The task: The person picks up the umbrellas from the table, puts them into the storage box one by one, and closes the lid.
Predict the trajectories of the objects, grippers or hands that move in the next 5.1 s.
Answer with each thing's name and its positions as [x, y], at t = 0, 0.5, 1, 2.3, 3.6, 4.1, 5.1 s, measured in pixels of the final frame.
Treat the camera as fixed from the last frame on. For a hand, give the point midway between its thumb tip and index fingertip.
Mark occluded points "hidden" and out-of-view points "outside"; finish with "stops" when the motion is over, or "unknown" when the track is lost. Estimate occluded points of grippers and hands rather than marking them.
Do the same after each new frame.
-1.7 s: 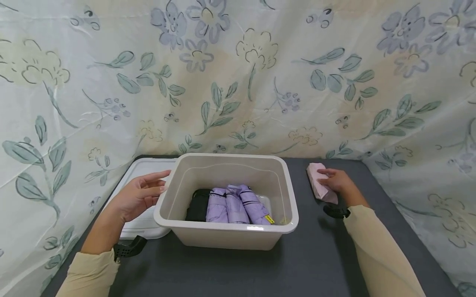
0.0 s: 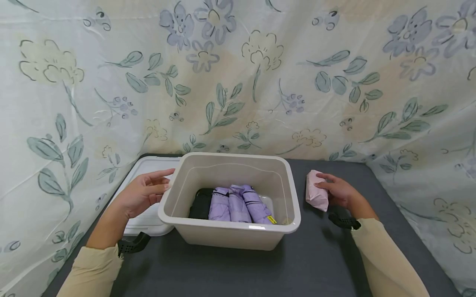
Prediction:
pink folded umbrella: [317, 190] [314, 190] [316, 190] [293, 177] [261, 196] [260, 200] [262, 201]
right hand: [318, 180] [315, 179] [315, 176] [290, 162] [255, 185] [253, 191] [261, 188]

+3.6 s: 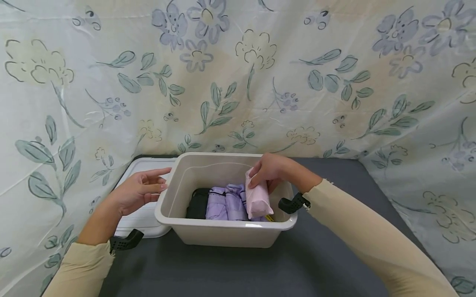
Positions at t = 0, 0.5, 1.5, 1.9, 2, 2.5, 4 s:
left hand: [169, 177] [169, 177] [168, 178] [156, 183] [153, 185] [144, 191] [151, 189]
right hand: [251, 183] [249, 189] [257, 187] [269, 181] [274, 181] [286, 208] [282, 228]

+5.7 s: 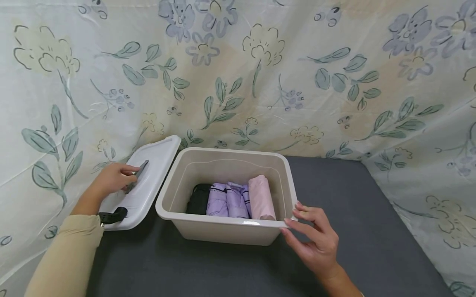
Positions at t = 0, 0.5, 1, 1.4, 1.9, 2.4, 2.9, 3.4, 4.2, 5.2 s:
white box lid with gray handle: [138, 180] [140, 170] [152, 160] [165, 157] [181, 158] [202, 163] [217, 169] [227, 174] [230, 176] [228, 183]
left hand: [138, 174] [136, 166] [146, 155] [160, 152] [178, 154] [202, 159] [219, 167] [230, 174] [234, 177] [232, 184]
right hand: [286, 228] [286, 227] [287, 227] [287, 227] [289, 229] [289, 229] [290, 229] [292, 230] [291, 217] [280, 228]

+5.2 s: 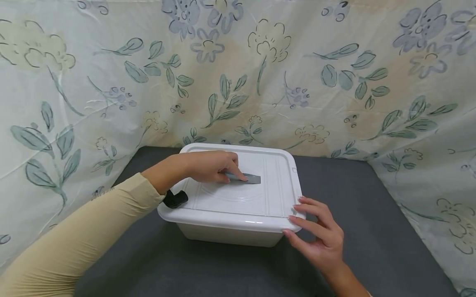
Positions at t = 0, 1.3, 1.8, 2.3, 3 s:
left hand: [239, 183] [196, 158] [199, 163] unknown

